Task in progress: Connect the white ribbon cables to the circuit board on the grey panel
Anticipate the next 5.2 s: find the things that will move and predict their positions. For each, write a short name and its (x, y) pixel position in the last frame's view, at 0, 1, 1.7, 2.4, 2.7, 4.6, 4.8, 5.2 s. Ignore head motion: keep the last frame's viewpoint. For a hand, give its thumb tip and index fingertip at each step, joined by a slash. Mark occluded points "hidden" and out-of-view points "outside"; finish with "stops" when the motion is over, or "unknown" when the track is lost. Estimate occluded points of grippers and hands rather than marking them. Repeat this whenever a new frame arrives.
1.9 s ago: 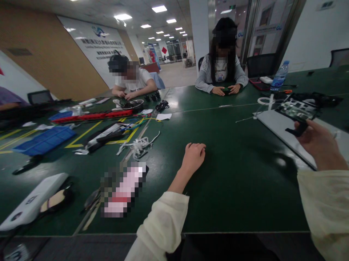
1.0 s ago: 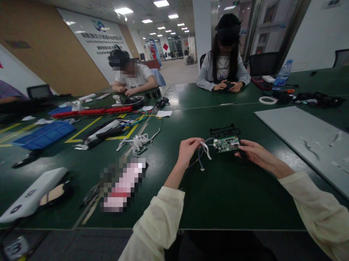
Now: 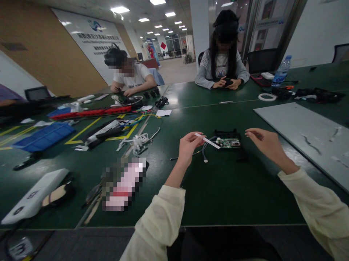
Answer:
white ribbon strip: (208, 141) (198, 150) (193, 154) stops
white ribbon strip: (311, 144) (311, 144) (311, 144) (305, 139) (303, 138) (195, 148) stops
white ribbon strip: (335, 134) (335, 134) (335, 134) (335, 134) (335, 134) (335, 134) (335, 134) (308, 125)
left hand: (204, 137)/(203, 134) (202, 137)/(204, 136) (206, 139)/(208, 140) stops
right hand: (248, 135)/(246, 132) (204, 153)/(204, 158) (252, 121)/(248, 123) unknown

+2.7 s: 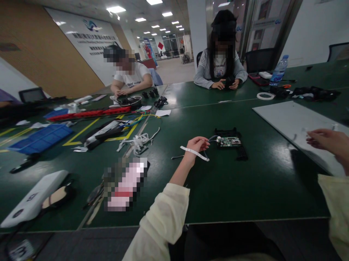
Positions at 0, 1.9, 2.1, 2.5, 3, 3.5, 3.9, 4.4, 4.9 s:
large grey panel: (308, 136) (308, 136) (308, 136) (308, 136) (308, 136) (308, 136) (308, 136) (308, 136) (319, 137)
white ribbon strip: (195, 153) (194, 153) (194, 153) (195, 153) (195, 154) (189, 150) (192, 153) (194, 153) (204, 141)
white ribbon strip: (301, 135) (197, 147) (197, 147) (197, 147) (199, 148) (194, 145) (196, 146) (198, 147) (212, 138)
white ribbon strip: (333, 128) (333, 128) (333, 128) (306, 121) (285, 116) (185, 153) (188, 155) (190, 156) (201, 145)
left hand: (205, 140)/(208, 140) (208, 138)/(209, 138) (208, 138)/(209, 138) (208, 139)/(210, 139) (209, 139)/(211, 140) (209, 138)/(210, 139) (209, 139)/(210, 139) (211, 140)/(210, 135) (225, 143)/(218, 122)

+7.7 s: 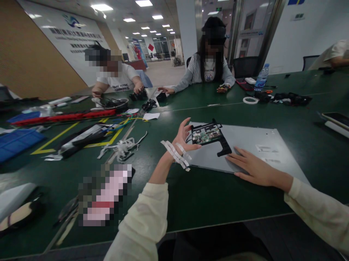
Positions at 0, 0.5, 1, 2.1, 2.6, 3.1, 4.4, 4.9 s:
green circuit board in black bracket with wires: (207, 135) (208, 138) (211, 146) (213, 148) (213, 148) (213, 148) (213, 151) (210, 149)
large grey panel: (240, 150) (221, 155) (220, 155) (216, 156) stops
white ribbon strip: (178, 154) (185, 156) (190, 158) (172, 151) (176, 151) (180, 152) (129, 202) (130, 198)
white ribbon strip: (184, 151) (189, 153) (196, 156) (177, 144) (181, 144) (185, 145) (141, 190) (140, 186)
white ribbon strip: (175, 157) (181, 157) (187, 160) (168, 153) (171, 154) (174, 154) (122, 208) (124, 204)
left hand: (200, 148)/(189, 118) (204, 150)/(194, 123) (208, 156)/(201, 129) (187, 139)/(191, 137) unknown
right hand: (237, 175)/(226, 158) (230, 187)/(216, 169) (248, 151)/(239, 146) (236, 150)/(230, 141) (234, 152)/(230, 138) (223, 156)/(216, 139) (221, 156)/(220, 147) (218, 155)/(218, 145)

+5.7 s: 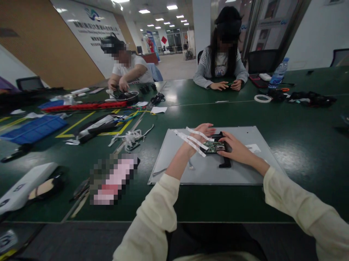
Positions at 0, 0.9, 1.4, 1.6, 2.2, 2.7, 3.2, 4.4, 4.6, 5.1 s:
white ribbon strip: (194, 141) (198, 150) (200, 151) (200, 150) (197, 149) (196, 150) (199, 154) (210, 162) stops
white ribbon strip: (200, 134) (203, 143) hidden hidden hidden hidden (222, 151) (226, 157) stops
white ribbon strip: (190, 143) (195, 153) (197, 154) (197, 154) (194, 152) (192, 152) (195, 156) (206, 165) stops
left hand: (210, 124)/(213, 125) (209, 130)/(211, 129) (209, 129)/(213, 131) (207, 129)/(213, 131) (207, 127)/(212, 133) (209, 126)/(216, 136) (222, 148)/(220, 152) (221, 158)/(220, 157) stops
right hand: (219, 153)/(218, 142) (214, 150)/(212, 145) (214, 148)/(212, 144) (214, 153)/(208, 151) (215, 164)/(215, 158) (216, 158)/(215, 158) (226, 152)/(226, 153) (230, 154)/(228, 150) (231, 155)/(229, 150) (235, 155)/(233, 149)

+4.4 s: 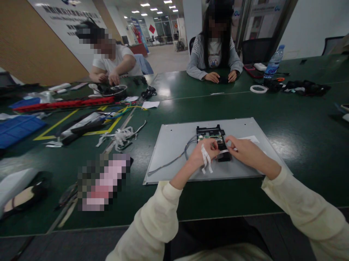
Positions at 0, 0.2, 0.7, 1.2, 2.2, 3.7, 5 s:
white ribbon strip: (208, 157) (210, 156) (209, 158) (211, 159) (211, 158) (208, 124) (191, 144)
white ribbon strip: (204, 160) (207, 162) (206, 162) (209, 165) (207, 162) (186, 147) (178, 143)
left hand: (219, 152)/(218, 152) (219, 153)/(216, 152) (218, 154)/(217, 152) (223, 152)/(221, 156) (220, 156)/(218, 160) (197, 119)/(205, 128) (189, 135)/(190, 138)
right hand: (229, 148)/(226, 143) (229, 149)/(227, 143) (234, 149)/(231, 142) (233, 149)/(229, 145) (237, 149)/(234, 145) (217, 131)/(217, 132) (194, 152)/(192, 153)

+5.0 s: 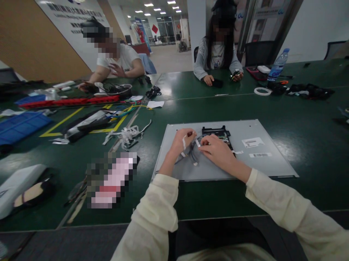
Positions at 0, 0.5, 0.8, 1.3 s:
white ribbon strip: (184, 142) (188, 142) (188, 141) (190, 150)
left hand: (196, 134)/(196, 137) (197, 136)/(196, 135) (196, 135)/(193, 129) (195, 135)/(192, 134)
right hand: (201, 151)/(199, 152) (200, 154)/(195, 152) (200, 161)/(197, 157) (200, 161)/(198, 159)

